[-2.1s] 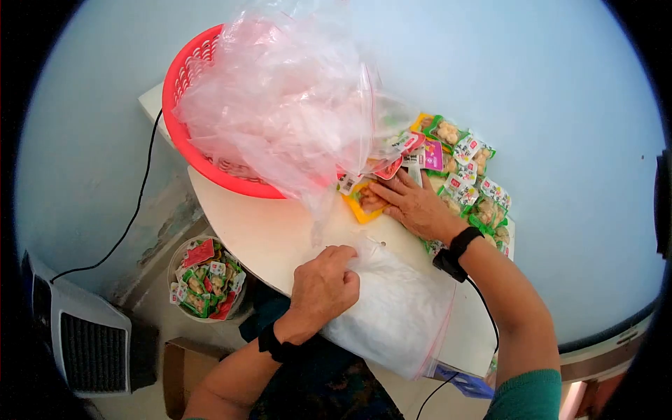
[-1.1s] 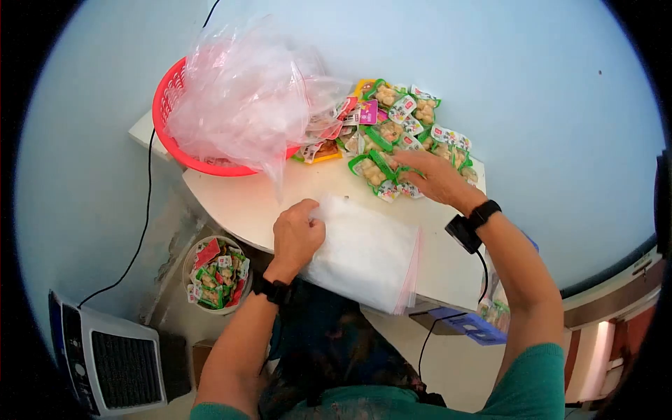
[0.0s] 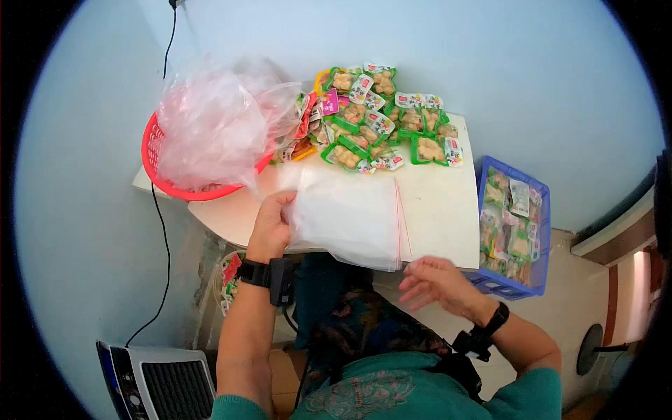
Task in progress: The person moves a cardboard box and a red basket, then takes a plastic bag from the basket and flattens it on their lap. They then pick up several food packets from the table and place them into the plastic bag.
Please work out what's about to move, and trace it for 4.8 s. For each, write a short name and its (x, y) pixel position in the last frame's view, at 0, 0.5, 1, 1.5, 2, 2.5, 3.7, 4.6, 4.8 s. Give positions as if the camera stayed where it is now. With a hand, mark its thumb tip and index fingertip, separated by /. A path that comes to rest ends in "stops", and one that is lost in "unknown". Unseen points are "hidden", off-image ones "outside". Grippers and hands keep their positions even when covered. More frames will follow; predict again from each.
stack of flat clear zip bags: (349, 220) (354, 206) (366, 211) stops
left hand: (297, 200)/(301, 190) (323, 172)/(339, 162) (320, 196)/(315, 184) (386, 248)/(376, 201) (415, 244)/(413, 208) (411, 232)/(411, 215) (326, 204)/(308, 181) (362, 208)/(346, 182) (362, 209)/(345, 184)
right hand: (411, 266)/(403, 270) (417, 249)/(391, 252) (430, 242)/(424, 242) (450, 221)/(452, 197) (442, 222)/(440, 207) (434, 224)/(436, 209) (432, 200)/(436, 177) (375, 211)/(385, 178) (374, 212)/(384, 180)

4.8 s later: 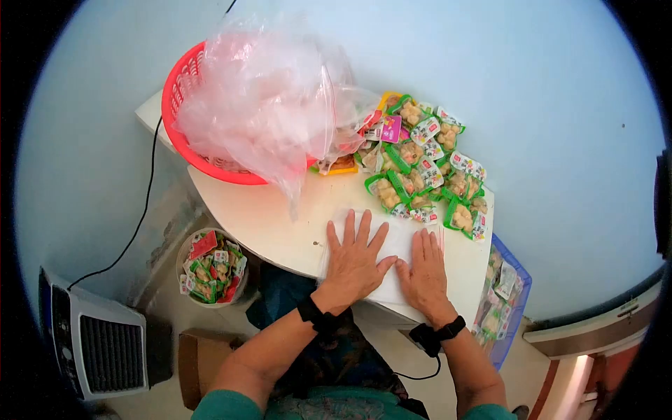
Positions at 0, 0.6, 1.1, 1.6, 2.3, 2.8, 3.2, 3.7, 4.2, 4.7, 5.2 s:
single clear zip bag: hidden hidden hidden hidden hidden hidden hidden hidden (328, 122) (323, 130) (461, 194)
left hand: (392, 258)/(384, 225) (391, 257)/(382, 226) (391, 253)/(377, 222) (375, 239)/(366, 213) (377, 239)/(358, 202) (327, 182)/(325, 152) (298, 166)/(302, 158) (284, 181)/(287, 161) (257, 159)/(261, 113) (233, 152)/(238, 130) (238, 161)/(237, 138)
right hand: (399, 264)/(420, 235) (400, 262)/(420, 235) (398, 262)/(420, 236) (400, 264)/(421, 236) (422, 251)/(433, 228) (446, 287)/(446, 267) (428, 288)/(432, 261) (332, 175)/(317, 153) (353, 169)/(342, 152) (367, 171)/(370, 163) (501, 196)/(488, 191)

